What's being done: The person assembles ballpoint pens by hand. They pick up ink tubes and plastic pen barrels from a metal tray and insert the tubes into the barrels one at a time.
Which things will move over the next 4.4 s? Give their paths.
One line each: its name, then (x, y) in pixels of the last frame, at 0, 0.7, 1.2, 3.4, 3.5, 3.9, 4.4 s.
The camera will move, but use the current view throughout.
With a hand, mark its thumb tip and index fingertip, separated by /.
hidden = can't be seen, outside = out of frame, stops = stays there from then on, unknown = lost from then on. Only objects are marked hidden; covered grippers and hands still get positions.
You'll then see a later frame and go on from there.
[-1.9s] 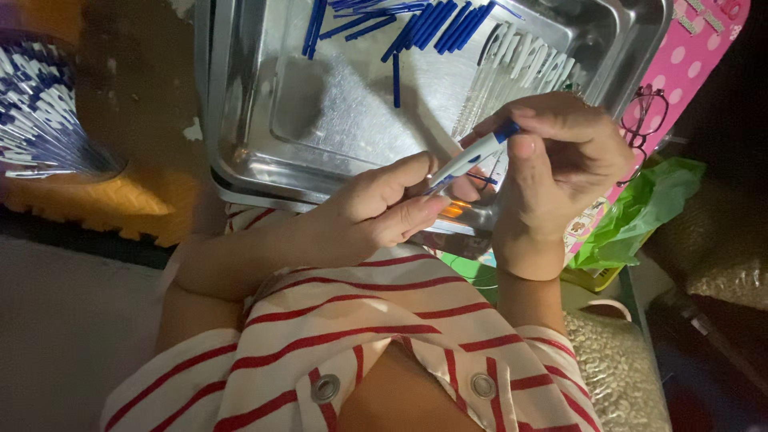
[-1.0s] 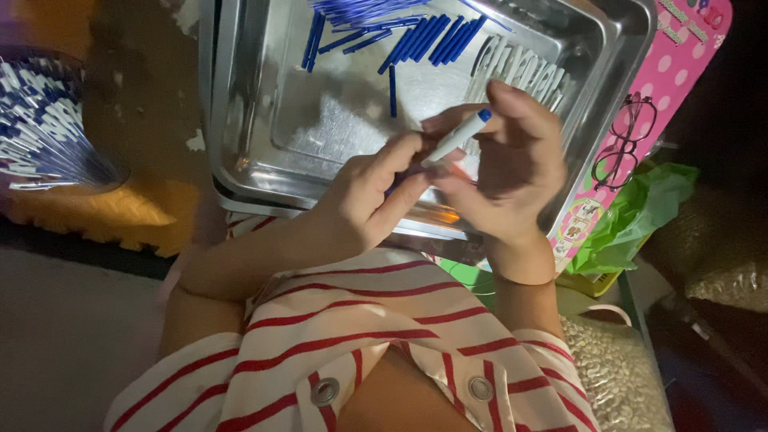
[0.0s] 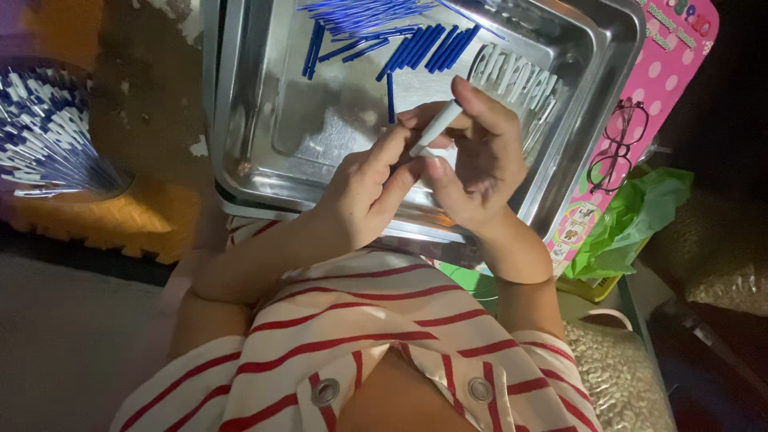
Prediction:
left hand: (422, 165)/(442, 135) (415, 164)/(423, 132) outside unknown
right hand: (434, 158)/(465, 90) (421, 175)/(503, 62) (506, 74)/(515, 59) (463, 184)/(465, 169) (459, 146)/(451, 120) outside/(362, 0) outside

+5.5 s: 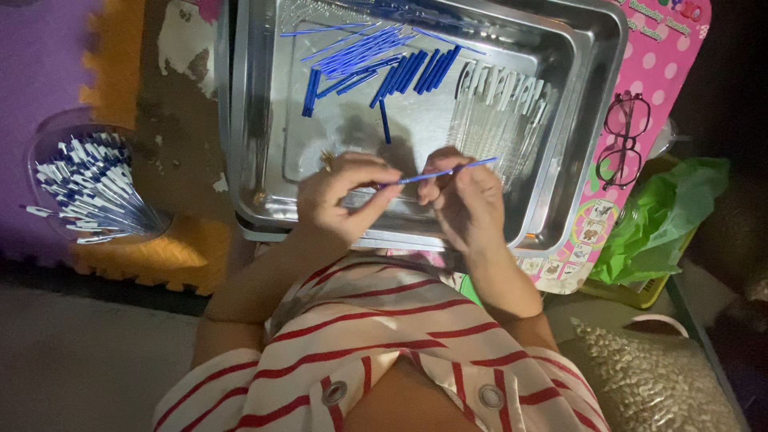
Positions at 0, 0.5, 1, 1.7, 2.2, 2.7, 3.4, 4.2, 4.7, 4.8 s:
clear pen barrel with white clip: (458, 114) (458, 114) (458, 114) (458, 114) (462, 103) (455, 119) (443, 198) (439, 208) (439, 185) (437, 182)
thin blue ink tube: (442, 173) (490, 206) (529, 216) (527, 218) (525, 218) (519, 215) (504, 188) (507, 179) (473, 169) (416, 209)
left hand: (393, 185)/(399, 169) (389, 137)/(399, 130) (443, 76)/(436, 49) (471, 95)/(456, 67) (478, 90)/(472, 63) (473, 103)/(482, 80) (462, 210)/(471, 186) (440, 214)/(460, 206) (445, 190)/(456, 181) (445, 185)/(453, 174)
right hand: (462, 173)/(437, 166) (508, 196)/(500, 190) (541, 211)/(536, 201) (540, 211)/(536, 204) (539, 211)/(534, 203) (535, 205)/(529, 200) (537, 181)/(520, 178) (525, 169)/(513, 168) (476, 169)/(501, 145) (474, 174)/(466, 156)

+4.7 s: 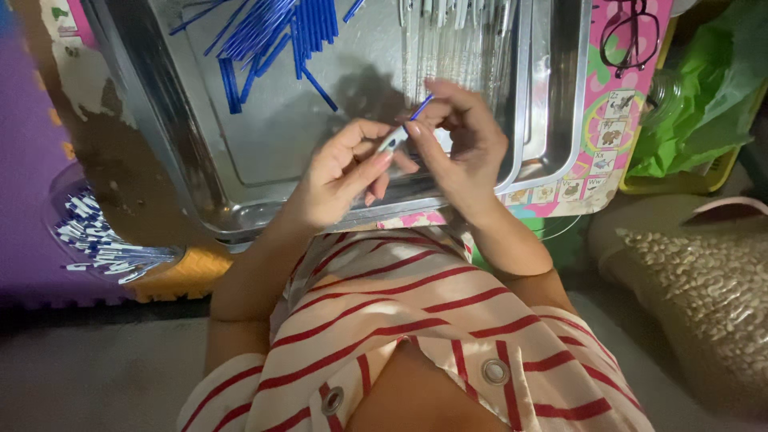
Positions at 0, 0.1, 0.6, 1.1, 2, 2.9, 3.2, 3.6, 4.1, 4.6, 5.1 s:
clear pen barrel with white clip: (383, 151) (377, 150) (317, 134) (356, 147) (345, 150) (392, 188) (391, 194) (402, 191) (405, 202) stops
thin blue ink tube: (406, 125) (360, 188) hidden hidden hidden hidden hidden hidden hidden hidden hidden
blue plastic pen plunger: (425, 152) (426, 152) (428, 154) (395, 154) (410, 173) (448, 144) (446, 154) (451, 151) (470, 160) (450, 152) (454, 152)
left hand: (387, 157)/(400, 140) (383, 152)/(392, 134) (317, 131)/(329, 98) (385, 152)/(379, 140) (386, 170)/(384, 153) (376, 210)/(418, 173) (367, 214)/(419, 182) (389, 211)/(416, 158) (392, 231)/(426, 186) (377, 235)/(436, 193) (382, 232)/(436, 190)
right hand: (410, 122)/(429, 85) (409, 130)/(393, 112) (438, 165)/(443, 153) (439, 116)/(448, 79) (436, 188)/(443, 180) (442, 135)/(459, 118) (433, 150)/(445, 134) (438, 148)/(456, 130) (457, 160)/(469, 137) (441, 150)/(445, 133) (449, 149)/(444, 133)

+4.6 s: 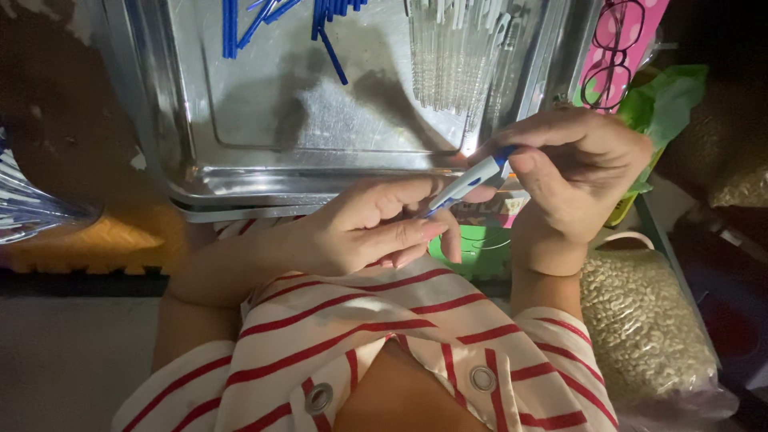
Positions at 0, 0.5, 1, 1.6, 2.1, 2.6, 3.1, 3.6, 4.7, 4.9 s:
blue plastic pen plunger: (503, 156) (504, 156) (512, 162) (508, 159) (501, 149) (500, 149) (506, 149) (499, 141) (512, 140) (506, 138)
left hand: (437, 227)/(489, 193) (435, 224)/(486, 190) (435, 229)/(486, 205) (433, 230)/(484, 207) (436, 221)/(486, 188) (439, 222)/(486, 191) (436, 228)/(486, 193) (434, 219)/(481, 174) (446, 217)/(495, 182) (442, 215)/(487, 183)
right hand: (516, 152)/(511, 136) (522, 152)/(507, 136) (533, 158)/(529, 140) (528, 155)/(510, 141) (510, 149)/(493, 135) (511, 143)/(512, 138) (529, 142)/(515, 127) (512, 135)/(504, 124) (530, 144)/(513, 132) (521, 164)/(497, 134)

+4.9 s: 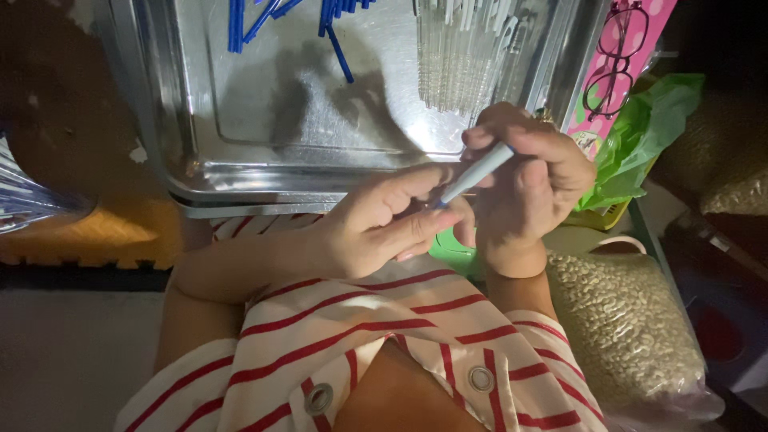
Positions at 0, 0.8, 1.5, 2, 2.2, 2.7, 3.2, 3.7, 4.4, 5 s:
clear pen barrel with white clip: (460, 186) (442, 160) (422, 107) (421, 123) (420, 126) (430, 145) (425, 132) hidden hidden hidden
blue plastic pen plunger: (518, 140) (492, 130) (445, 56) (457, 58) (458, 62) (461, 70) (463, 78) hidden hidden hidden
left hand: (451, 215)/(496, 184) (423, 175)/(434, 165) (417, 151)/(432, 148) (420, 158)/(443, 158) (415, 162)/(437, 164) (425, 173)/(440, 185) (416, 172)/(417, 178) outside (7, 193)/(0, 203) outside
right hand: (532, 166)/(509, 135) (543, 109)/(440, 156) (397, 115)/(390, 76) (473, 46)/(408, 106) (458, 65)/(410, 116) (485, 93)/(412, 136) (399, 142)/(393, 85) (552, 102)/(548, 69) (509, 94)/(505, 76) (540, 110)/(543, 114)

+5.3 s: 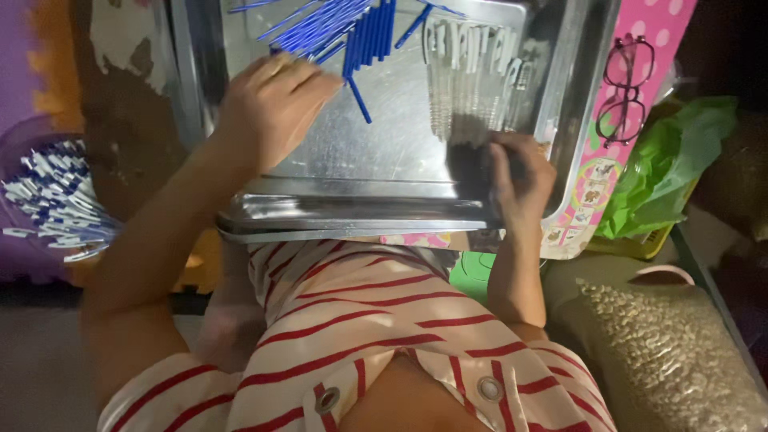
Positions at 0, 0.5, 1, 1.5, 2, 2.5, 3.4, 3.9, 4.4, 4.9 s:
thin blue ink tube: hidden hidden hidden hidden hidden (444, 72) (383, 21) outside (482, 186) (451, 186)
small metal spring: hidden hidden hidden hidden hidden hidden hidden (294, 112) (383, 202) (379, 198)
left hand: (328, 80)/(333, 86) (373, 100)/(375, 103) outside outside outside (280, 6)/outside (331, 135)/(345, 99) (293, 126)/(293, 108) (376, 203)/(368, 192) (376, 197)/(379, 195)
right hand: (496, 143)/(492, 140) (445, 57)/(472, 50) (333, 32)/(324, 13) (314, 21)/(315, 30) (395, 99)/(385, 97) (430, 87)/(432, 87) (340, 31)/(341, 3) (321, 1)/outside (511, 177)/(480, 176) (465, 183)/(458, 165)

